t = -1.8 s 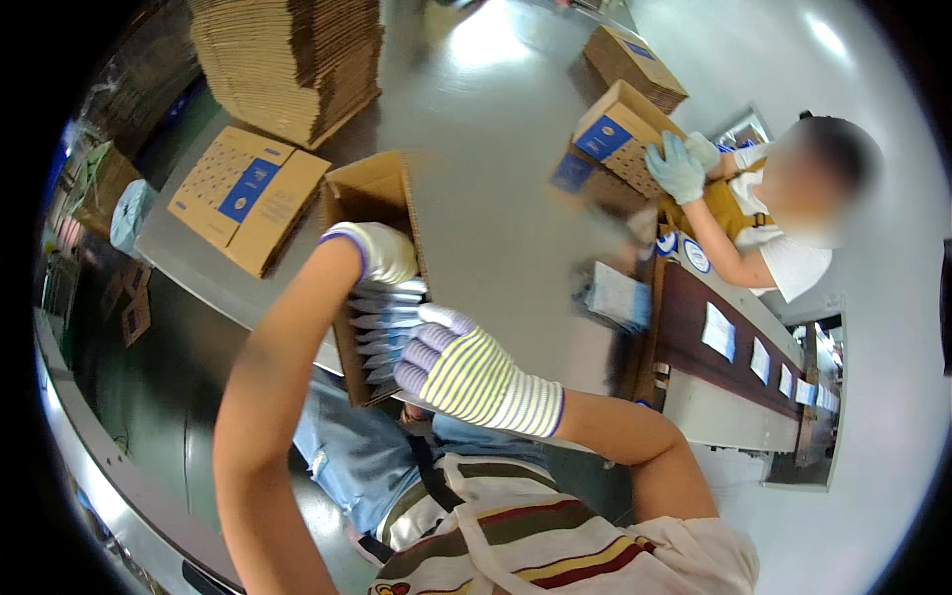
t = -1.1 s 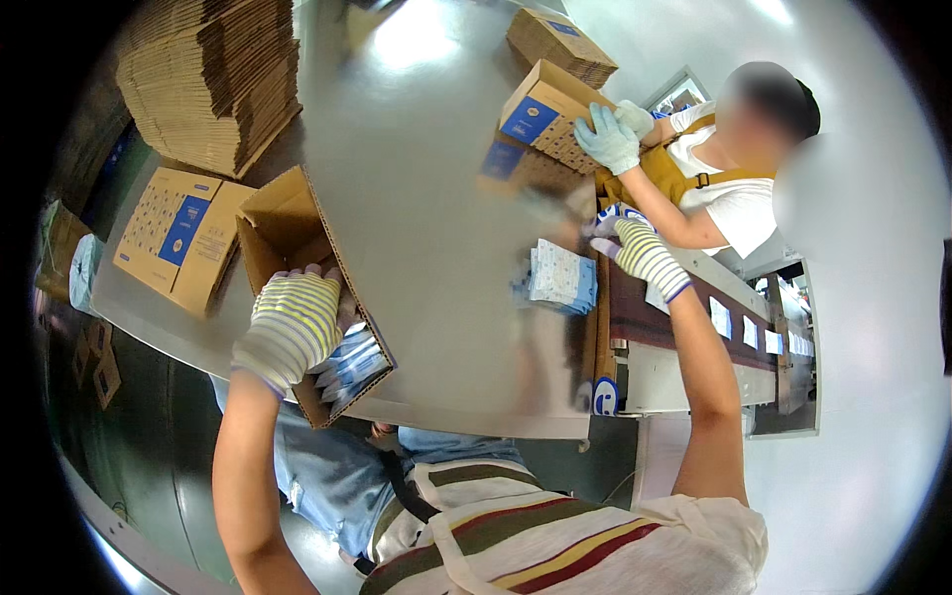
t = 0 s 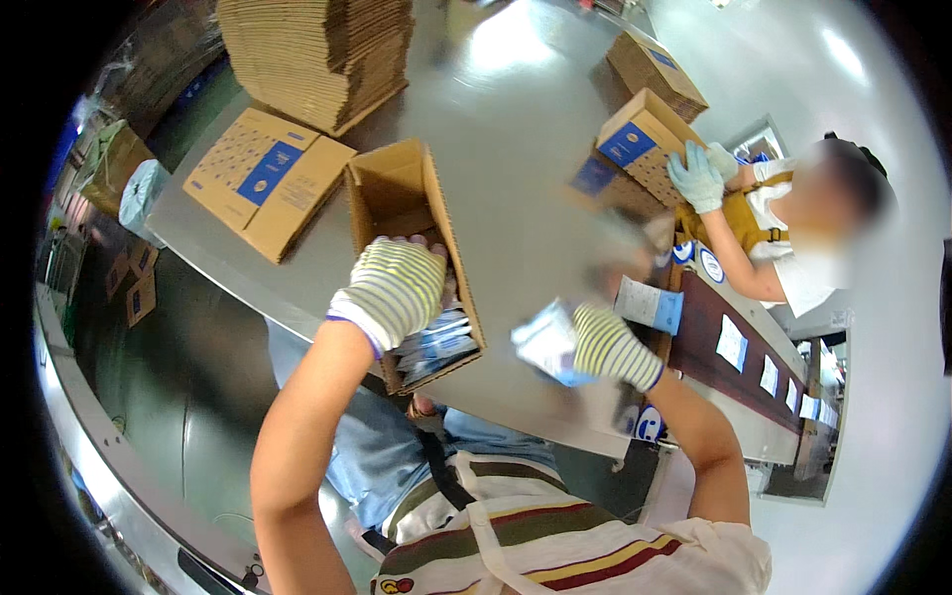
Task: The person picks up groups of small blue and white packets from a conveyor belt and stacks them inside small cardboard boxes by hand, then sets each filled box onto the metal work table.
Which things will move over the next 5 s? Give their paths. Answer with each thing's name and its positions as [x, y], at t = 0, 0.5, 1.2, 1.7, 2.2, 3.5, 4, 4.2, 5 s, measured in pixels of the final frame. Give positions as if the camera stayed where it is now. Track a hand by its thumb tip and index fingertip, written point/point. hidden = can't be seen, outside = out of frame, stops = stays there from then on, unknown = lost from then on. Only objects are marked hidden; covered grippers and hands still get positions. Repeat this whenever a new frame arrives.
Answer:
small cardboard box with blue label: [414, 265] [409, 287] [421, 271] [483, 112] outside outside hidden hidden hidden
small cardboard box with blue label: [268, 176] [268, 176] [268, 176] [269, 170] [283, 185] [429, 260] [426, 263] [410, 247] [418, 285]
bunch of blue and white packets: [552, 342] [399, 173] [422, 220] [501, 95] hidden hidden hidden hidden hidden
left hand: [444, 286]/[424, 257] [452, 294]/[435, 268] [468, 290]/[452, 282] [333, 211]/[329, 185] [293, 256]/[287, 229] [352, 280]/[332, 289] [432, 313]/[419, 264] [418, 311]/[392, 271] [406, 362]/[417, 347]
right hand: [550, 356]/[550, 308] [382, 195]/[363, 152] [460, 340]/[453, 287] [479, 171]/[489, 133] [447, 300]/[448, 253] [484, 247]/[484, 240] [498, 227]/[496, 222] [524, 232]/[533, 197] [379, 317]/[385, 261]

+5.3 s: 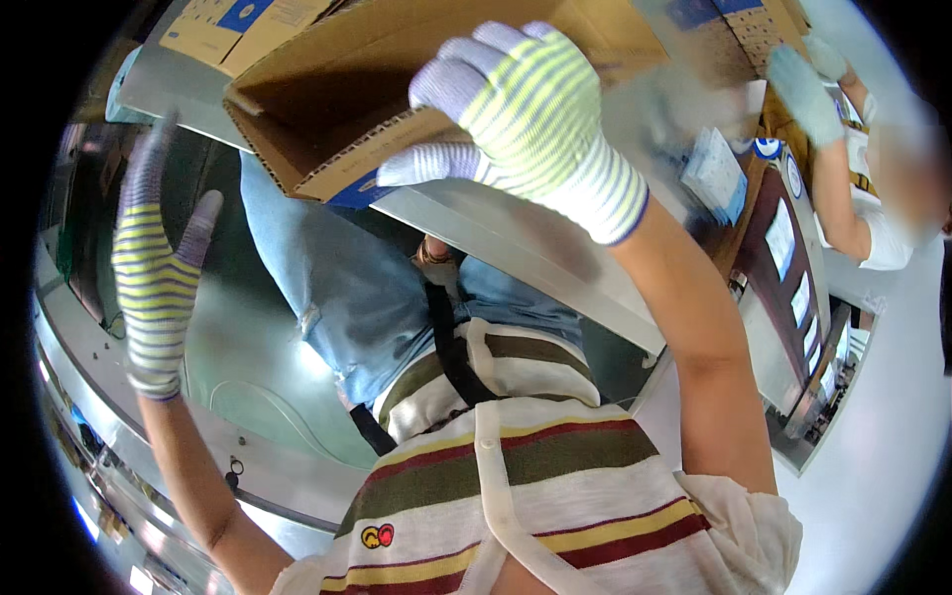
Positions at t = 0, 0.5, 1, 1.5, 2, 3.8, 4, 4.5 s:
small cardboard box with blue label: [424, 97] [410, 70] [404, 17] [402, 16] stops
left hand: [211, 194]/[201, 132] [384, 194]/[373, 165] [414, 199]/[379, 178] [426, 191]/[377, 181] [426, 199]/[380, 185] stops
right hand: [396, 165]/[435, 102] [467, 11]/[473, 6] [421, 17]/[425, 24] [411, 21]/[413, 24] [421, 15]/[419, 31] stops

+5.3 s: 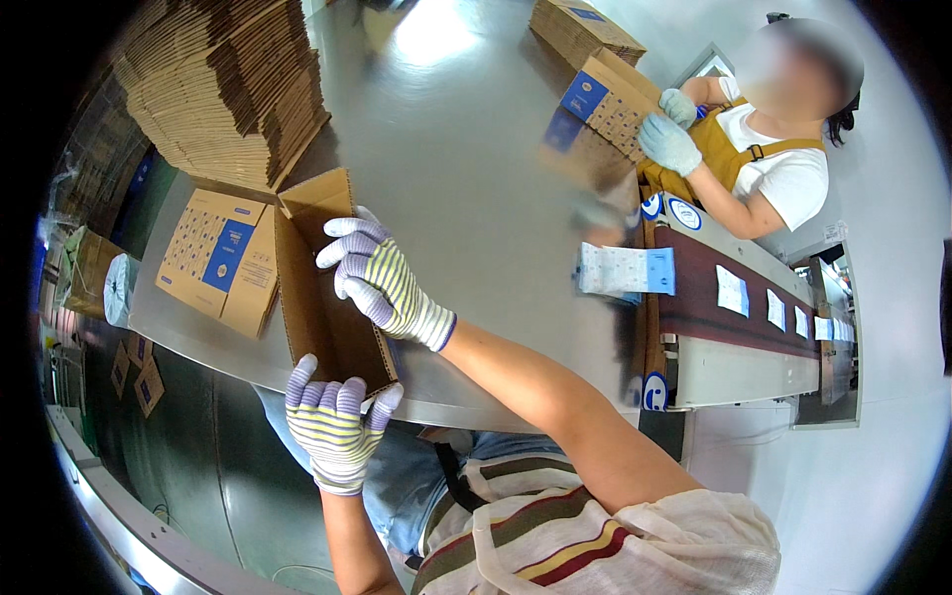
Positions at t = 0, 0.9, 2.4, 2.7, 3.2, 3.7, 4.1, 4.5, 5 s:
small cardboard box with blue label: [333, 290] [333, 283] [324, 269] [331, 273] [359, 292] [330, 300] [327, 303] [353, 302] [349, 303]
bunch of blue and white packets: [610, 271] [612, 271] [315, 294] [340, 332] [378, 357] [356, 371] [355, 390] [408, 387] [403, 386]
left hand: [390, 386]/[361, 387] [397, 380]/[385, 340] [401, 382]/[397, 347] [402, 388]/[400, 360] [368, 296]/[363, 292] [371, 322]/[371, 306] [362, 350]/[355, 339] [390, 347]/[368, 342] [388, 355]/[366, 350]
right hand: [343, 289]/[346, 292] [579, 238]/[584, 223] [337, 323]/[325, 253] [383, 345]/[362, 282] [419, 397]/[382, 293] [381, 402]/[382, 377] [385, 409]/[382, 371] [546, 270]/[555, 244] [636, 258]/[617, 236]

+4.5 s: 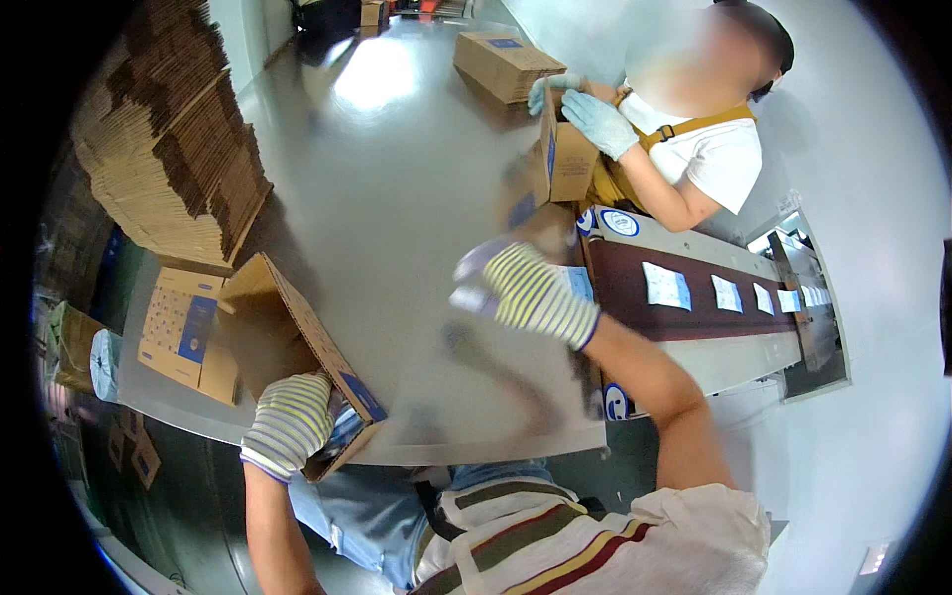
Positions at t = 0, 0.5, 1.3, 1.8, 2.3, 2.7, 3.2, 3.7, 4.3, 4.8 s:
small cardboard box with blue label: [297, 361] [295, 363] [293, 357] [301, 362] [293, 364] [304, 370] [305, 366] [301, 373] [314, 380] [327, 396]
bunch of blue and white packets: [341, 428] [338, 430] [351, 413] [335, 428] [322, 442] [328, 446] [326, 443] [333, 448] [336, 440] [343, 449]
bunch of blue and white packets: [573, 284] [573, 284] [377, 274] [254, 343] [296, 397] [308, 400] [309, 399] [308, 405] [315, 400] [330, 410]
bunch of blue and white packets: hidden hidden [529, 300] [529, 300] [529, 300] [529, 300] [538, 292] [472, 356] [234, 263] [252, 306]
left hand: [336, 398]/[317, 397] [335, 405]/[317, 404] [339, 402]/[324, 399] [353, 395]/[341, 389] [297, 324]/[291, 318] [316, 346]/[309, 341] [315, 341]/[308, 340] [319, 344]/[312, 343] [322, 348]/[317, 338] [336, 350]/[334, 335]
right hand: [464, 304]/[470, 278] [567, 273]/[545, 256] [360, 314]/[342, 250] [289, 356]/[272, 287] [365, 379]/[353, 280] [539, 275]/[531, 254] [559, 284]/[541, 263] [484, 377]/[463, 349] [241, 301]/[230, 256] [285, 328]/[277, 275]

